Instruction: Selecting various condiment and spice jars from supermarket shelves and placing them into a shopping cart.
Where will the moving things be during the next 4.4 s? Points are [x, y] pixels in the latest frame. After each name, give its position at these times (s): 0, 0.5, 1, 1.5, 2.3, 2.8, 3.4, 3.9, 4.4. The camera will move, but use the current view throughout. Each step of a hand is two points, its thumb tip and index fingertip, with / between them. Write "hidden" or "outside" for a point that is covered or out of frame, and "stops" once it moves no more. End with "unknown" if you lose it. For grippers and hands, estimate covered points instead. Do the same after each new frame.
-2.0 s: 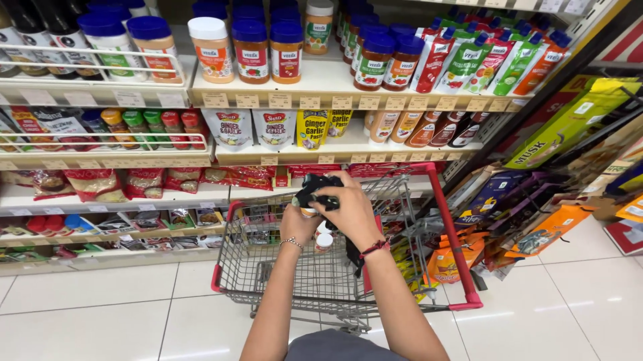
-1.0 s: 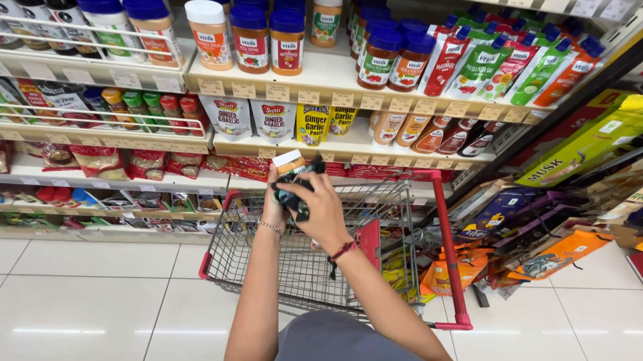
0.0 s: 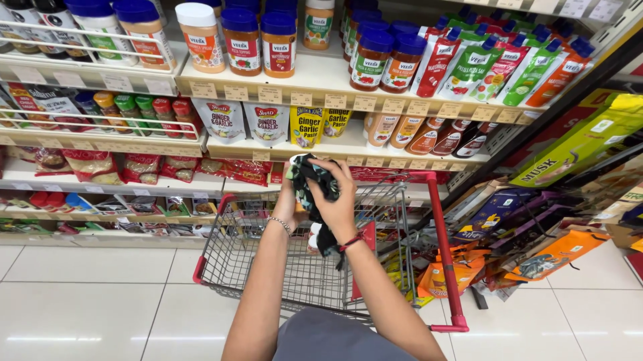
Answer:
dark floral cloth: [314, 191] [333, 189] [328, 189] [353, 202] [319, 161] [304, 144] [249, 143] stops
white-lidded jar with green label: [299, 186] [308, 187] [308, 181] [322, 175] [291, 114] [292, 76] [314, 33] [318, 29] [314, 25]
left hand: [283, 163]/[310, 167] [287, 164]/[323, 172] [294, 164]/[319, 167] [296, 162]/[321, 160] [298, 123]/[281, 116] [311, 110]/[275, 66] [297, 112]/[286, 78] stops
right hand: [311, 180]/[313, 161] [329, 178]/[330, 160] [321, 187]/[321, 168] [366, 169]/[353, 173] [337, 124]/[327, 113] [290, 100]/[304, 84] [317, 51]/[338, 30] [308, 54]/[344, 33] [303, 52]/[332, 39]

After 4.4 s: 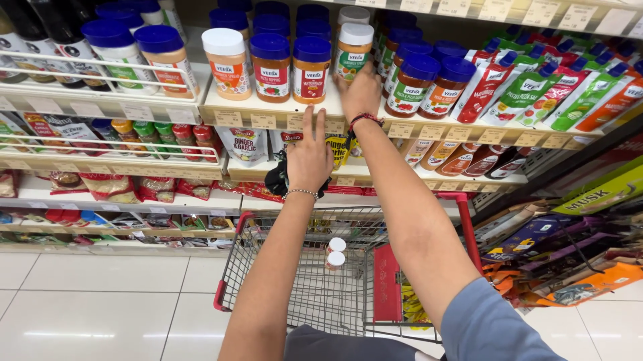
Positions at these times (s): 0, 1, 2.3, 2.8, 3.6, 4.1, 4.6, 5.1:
dark floral cloth: [279, 179] [316, 262] [340, 282] [345, 236] [321, 192] [337, 170] [324, 182] [325, 181]
white-lidded jar with green label: [353, 53] hidden hidden hidden [333, 49] stops
white-lidded jar with red label: [335, 261] [335, 261] [335, 270] [325, 252] [314, 200] [317, 189] [304, 183] [309, 187]
left hand: [326, 147]/[318, 108] [305, 228]/[301, 215] [332, 272]/[331, 257] [334, 255]/[327, 236] [319, 209]/[313, 184] [328, 198]/[314, 177] [296, 169]/[300, 170] [294, 170]/[306, 174]
right hand: [335, 77]/[367, 63] [320, 254]/[321, 245] [340, 281]/[346, 257] [350, 239]/[352, 222] [321, 197]/[321, 167] [333, 174]/[343, 148] [323, 191]/[324, 158] [319, 173]/[332, 161]

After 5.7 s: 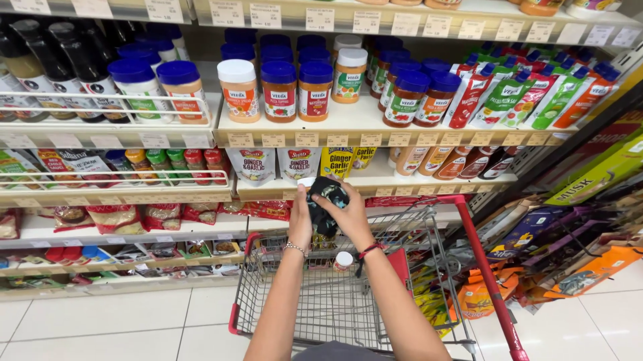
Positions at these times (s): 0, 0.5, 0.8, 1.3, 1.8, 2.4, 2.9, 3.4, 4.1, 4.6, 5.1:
dark floral cloth: [327, 202] [327, 208] [325, 206] [323, 212] [315, 204] [338, 225] [322, 299] stops
white-lidded jar with red label: [306, 194] [306, 205] [303, 204] [288, 205] [286, 201] [297, 202] [344, 146] [354, 93] [351, 90] [342, 98] [342, 98]
left hand: [298, 188]/[305, 188] [291, 193]/[312, 205] [287, 193]/[307, 193] [256, 194]/[283, 189] [282, 189]/[303, 186] [291, 188]/[304, 194] [317, 130]/[330, 128] [332, 153]/[327, 125] [329, 153]/[324, 125] [327, 182]/[321, 152] [326, 316]/[323, 309]
right hand: [316, 198]/[327, 179] [315, 208]/[326, 185] [314, 205]/[322, 185] [310, 218]/[315, 191] [309, 216]/[310, 185] [328, 230]/[333, 204] [340, 169]/[360, 136] [348, 111]/[373, 81] [353, 116]/[377, 90] [337, 171]/[357, 140] [342, 333]/[336, 320]

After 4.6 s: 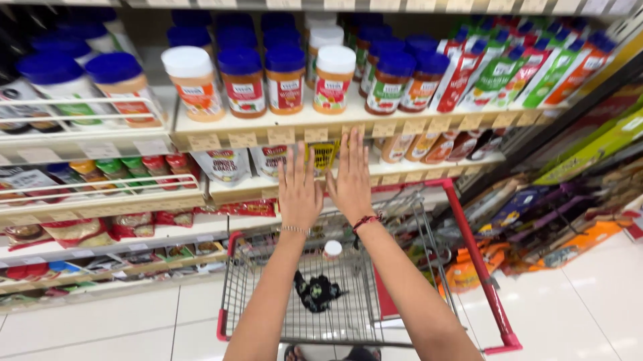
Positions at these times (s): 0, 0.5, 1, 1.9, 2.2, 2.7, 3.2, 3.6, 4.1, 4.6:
dark floral cloth: [316, 292] [316, 292] [328, 279] [350, 259] [343, 264] [339, 280] [336, 295] [348, 256] [348, 242] [354, 250]
white-lidded jar with red label: [332, 251] [332, 251] [332, 251] [338, 252] [332, 255] [329, 261] [322, 293] [328, 269] [328, 257] [333, 252]
left hand: [317, 181]/[309, 149] [325, 311]/[321, 304] [332, 279]/[326, 279] [337, 257]/[338, 238] [328, 260]/[329, 240] [323, 256]/[329, 242] [321, 295]/[320, 276] [350, 282]/[334, 258] [353, 286]/[345, 261] [354, 281]/[347, 271]
right hand: [328, 169]/[348, 135] [342, 326]/[335, 313] [336, 302]/[344, 267] [345, 255]/[351, 248] [341, 257]/[344, 253] [343, 274]/[346, 269] [338, 285]/[340, 279] [343, 264]/[357, 238] [353, 260]/[362, 240] [357, 269]/[367, 248]

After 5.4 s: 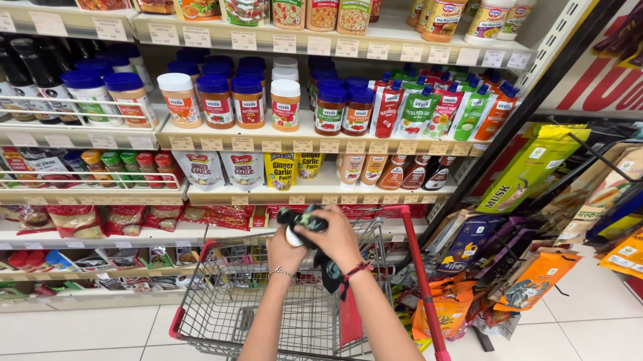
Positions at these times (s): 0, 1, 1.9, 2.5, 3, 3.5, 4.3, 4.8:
dark floral cloth: [306, 225] [312, 217] [315, 222] [304, 229] [308, 248] [300, 314] stops
white-lidded jar with red label: [294, 237] [297, 226] [294, 227] [272, 225] [272, 234] [295, 186] [284, 112] [283, 109]
left hand: [307, 240]/[294, 234] [264, 209]/[293, 202] [285, 209]/[294, 207] [255, 214]/[276, 209] [258, 217]/[266, 225] [312, 189]/[283, 173] [273, 131]/[268, 123] [277, 134]/[268, 128]
right hand: [296, 232]/[311, 218] [298, 222]/[304, 204] [303, 218]/[311, 207] [287, 239]/[299, 213] [298, 250]/[309, 231] [305, 209]/[313, 181] [281, 127]/[298, 106] [283, 127]/[299, 109]

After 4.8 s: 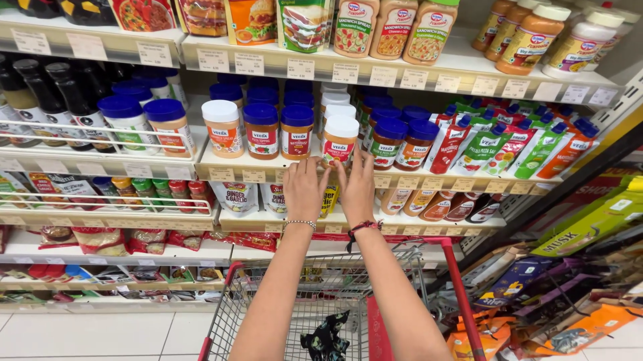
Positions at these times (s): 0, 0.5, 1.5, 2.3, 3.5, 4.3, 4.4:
blue-lidded red sauce jar with green label: [386, 144] [386, 144] [386, 144] [386, 144] [386, 144] [373, 160] [363, 165]
left hand: [329, 169]/[318, 162] [322, 174]/[321, 152] [325, 192]/[320, 163] [324, 188]/[315, 155] [377, 176]/[376, 146] [395, 173]/[377, 153] [390, 178]/[369, 159]
right hand: [337, 162]/[355, 141] [336, 157]/[353, 140] [339, 163]/[347, 150] [338, 170]/[348, 154] [404, 173]/[403, 152] [411, 185]/[411, 164] [413, 183]/[409, 166]

